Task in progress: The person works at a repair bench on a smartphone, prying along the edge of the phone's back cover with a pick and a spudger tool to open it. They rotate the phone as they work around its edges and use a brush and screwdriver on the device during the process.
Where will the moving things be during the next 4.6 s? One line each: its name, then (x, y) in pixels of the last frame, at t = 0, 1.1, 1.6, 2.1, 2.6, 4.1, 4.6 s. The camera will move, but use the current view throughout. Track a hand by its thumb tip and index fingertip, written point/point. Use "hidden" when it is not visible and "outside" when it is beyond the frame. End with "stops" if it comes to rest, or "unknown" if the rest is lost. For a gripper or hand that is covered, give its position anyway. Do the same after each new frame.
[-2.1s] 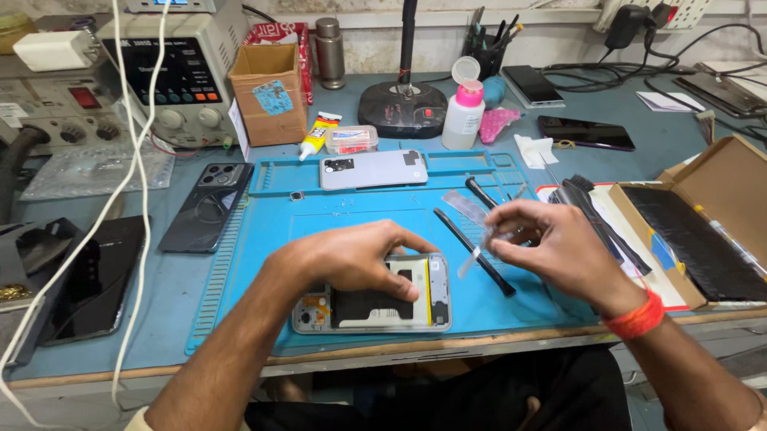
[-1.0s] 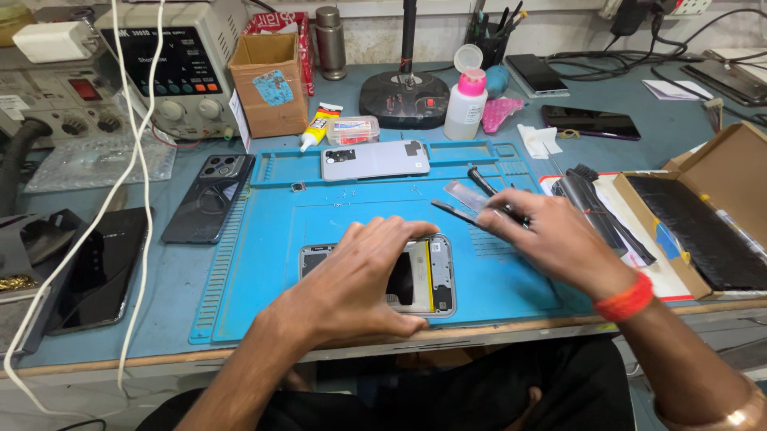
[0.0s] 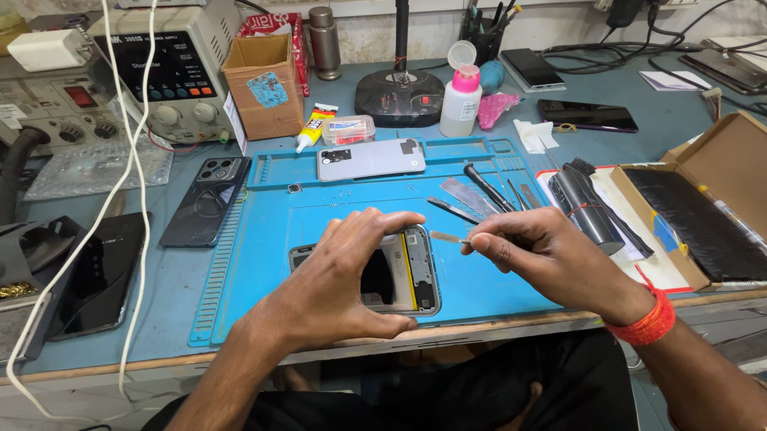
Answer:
smartphone with back cover removed: (366, 273) (367, 278) (368, 277) (374, 277) (367, 267) (375, 231) (383, 230)
thin metal blade pry tool: (477, 244) (471, 237) (474, 234) (485, 235) (467, 226) (460, 215) (466, 210)
left hand: (407, 328)/(420, 219) (396, 337)/(421, 225) (399, 336)/(422, 228) (406, 335)/(440, 233) (395, 326)/(423, 218) (420, 273)/(396, 174) (429, 275)/(408, 168)
right hand: (480, 246)/(471, 257) (473, 239)/(472, 246) (471, 247)/(478, 231) (482, 246)/(493, 235) (471, 233)/(468, 232) (446, 250)/(434, 243) (462, 246)/(451, 240)

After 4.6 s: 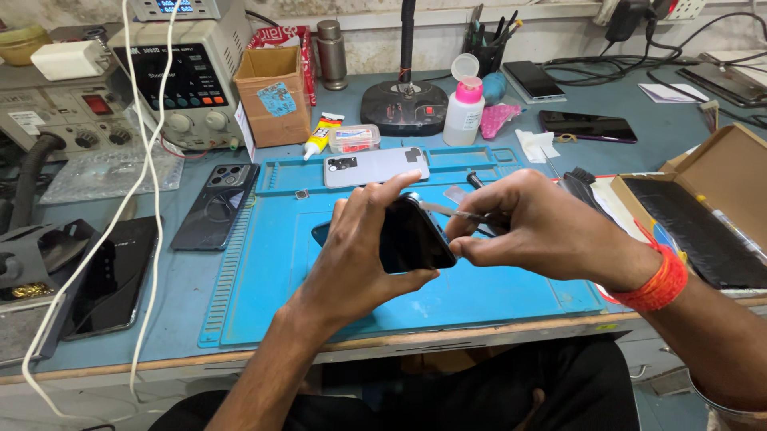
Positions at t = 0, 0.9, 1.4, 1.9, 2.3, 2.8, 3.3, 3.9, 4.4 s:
smartphone with back cover removed: (388, 236) (407, 269) (406, 274) (403, 287) (398, 274) (396, 256) (393, 250) (359, 223) (388, 225)
thin metal blade pry tool: (470, 217) (485, 277) (492, 291) (503, 307) (503, 294) (494, 273) (489, 266) (457, 230) (422, 228)
left hand: (433, 280)/(414, 175) (447, 290)/(444, 274) (446, 292)/(447, 268) (440, 293)/(444, 277) (440, 296)/(438, 267) (429, 270)/(434, 232) (432, 263)/(443, 218) (386, 180)/(364, 166) (407, 241)/(405, 196)
right hand: (466, 251)/(455, 246) (498, 289)/(473, 268) (502, 298)/(480, 268) (500, 305)/(485, 280) (491, 301)/(478, 283) (473, 282)/(467, 283) (475, 272)/(460, 260) (456, 241)/(453, 230) (454, 216)/(453, 154)

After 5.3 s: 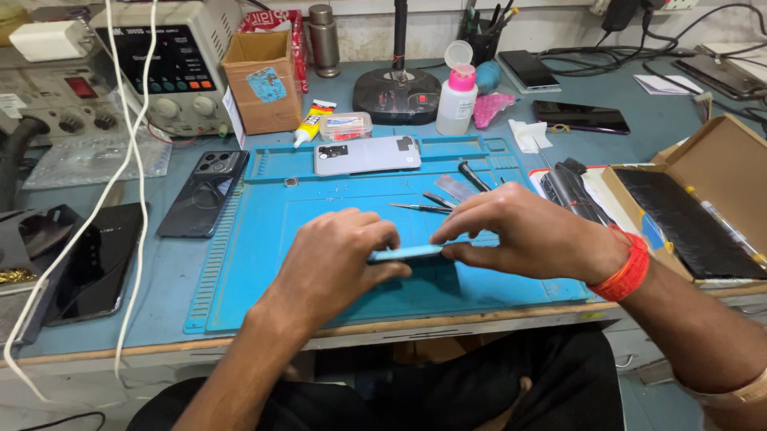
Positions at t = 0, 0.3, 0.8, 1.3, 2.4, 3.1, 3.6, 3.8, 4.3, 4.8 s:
smartphone with back cover removed: (381, 256) (393, 249) (386, 247) (390, 247) (387, 249) (396, 252) (395, 228) (408, 229) (421, 221) (420, 207)
left hand: (406, 276)/(389, 249) (396, 262)/(379, 241) (398, 259)/(389, 243) (402, 259)/(391, 244) (396, 263)/(387, 248) (384, 258)/(377, 246) (354, 221)/(349, 219) (367, 222)/(365, 216) (382, 216)/(383, 215) (445, 240)/(390, 164)
right hand: (456, 256)/(437, 245) (454, 249)/(425, 238) (430, 255)/(400, 248) (446, 248)/(412, 241) (436, 250)/(411, 243) (484, 250)/(456, 240) (483, 213)/(458, 212) (478, 204)/(461, 218) (480, 185)/(453, 189) (431, 186)/(429, 179)

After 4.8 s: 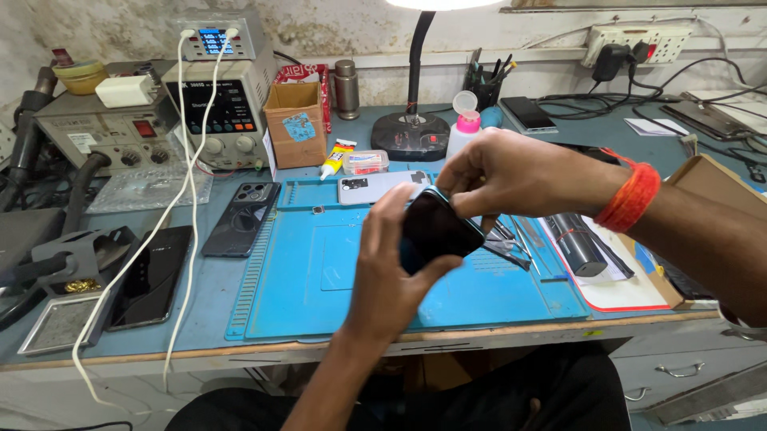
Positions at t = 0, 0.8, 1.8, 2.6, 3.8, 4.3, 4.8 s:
smartphone with back cover removed: (434, 231) (430, 235) (427, 234) (413, 247) (441, 254) (413, 255) (406, 257)
left hand: (456, 261)/(407, 193) (473, 247)/(426, 200) (471, 245)/(414, 204) (459, 265)/(390, 225) (461, 262)/(458, 221) (412, 242)/(396, 214) (409, 239)/(398, 206)
right hand: (444, 212)/(442, 207) (448, 233)/(442, 208) (472, 237)/(438, 209) (456, 228)/(450, 228) (493, 271)/(453, 240) (506, 271)/(477, 244) (469, 246)/(454, 228)

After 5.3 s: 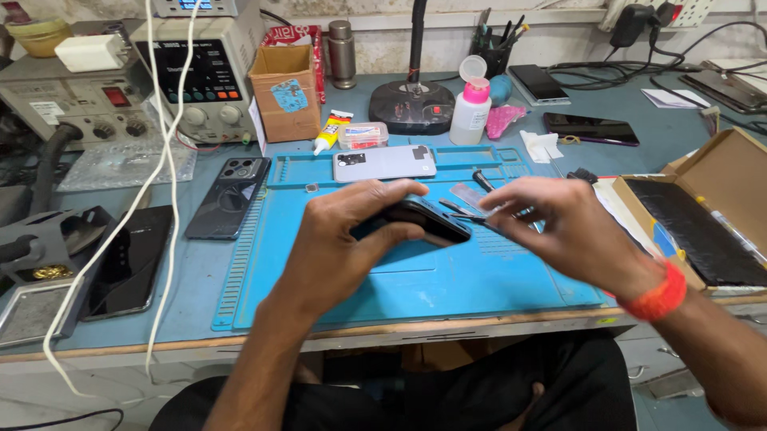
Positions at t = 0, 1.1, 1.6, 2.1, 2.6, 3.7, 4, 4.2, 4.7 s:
smartphone with back cover removed: (407, 224) (379, 210) (380, 212) (381, 213) (381, 233) (389, 226) stops
long black plastic spudger: (463, 212) (490, 230) (554, 51) (535, 67) (537, 64) (505, 133) (488, 151) (487, 150) (499, 140)
left hand: (417, 237)/(418, 190) (397, 205)/(394, 166) (392, 210)/(383, 170) (393, 214)/(385, 174) (381, 224)/(368, 191) (402, 203)/(402, 171) (409, 201)/(408, 169) stops
right hand: (500, 226)/(487, 207) (485, 241)/(500, 227) (531, 49)/(531, 53) (516, 67)/(517, 73) (520, 65)/(518, 71) (505, 127)/(501, 136) (484, 147)/(482, 151) (483, 147)/(481, 151) (486, 147)/(485, 145)

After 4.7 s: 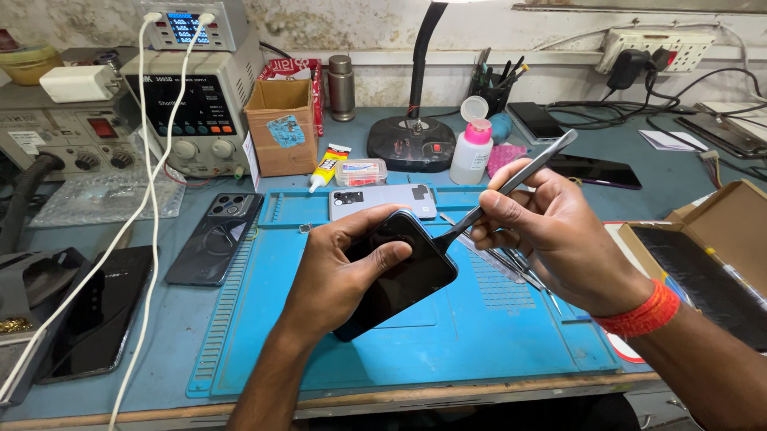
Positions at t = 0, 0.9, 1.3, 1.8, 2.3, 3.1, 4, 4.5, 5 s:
smartphone with back cover removed: (386, 275) (390, 277) (393, 278) (394, 280) (394, 283) (399, 293) (393, 279) stops
long black plastic spudger: (506, 189) (560, 231) (566, 295) (567, 334) (587, 287) (540, 100) (507, 209) (511, 210) (538, 204)
left hand: (409, 248)/(407, 212) (421, 261)/(410, 218) (430, 270)/(415, 224) (433, 273)/(420, 229) (430, 278)/(417, 231) (439, 293)/(426, 247) (414, 262)/(404, 219) stops
right hand: (492, 197)/(490, 193) (492, 249)/(519, 229) (498, 282)/(524, 268) (500, 301)/(526, 293) (543, 269)/(573, 264) (518, 100)/(523, 103) (504, 205)/(501, 210) (507, 214)/(502, 211) (510, 220)/(515, 211)

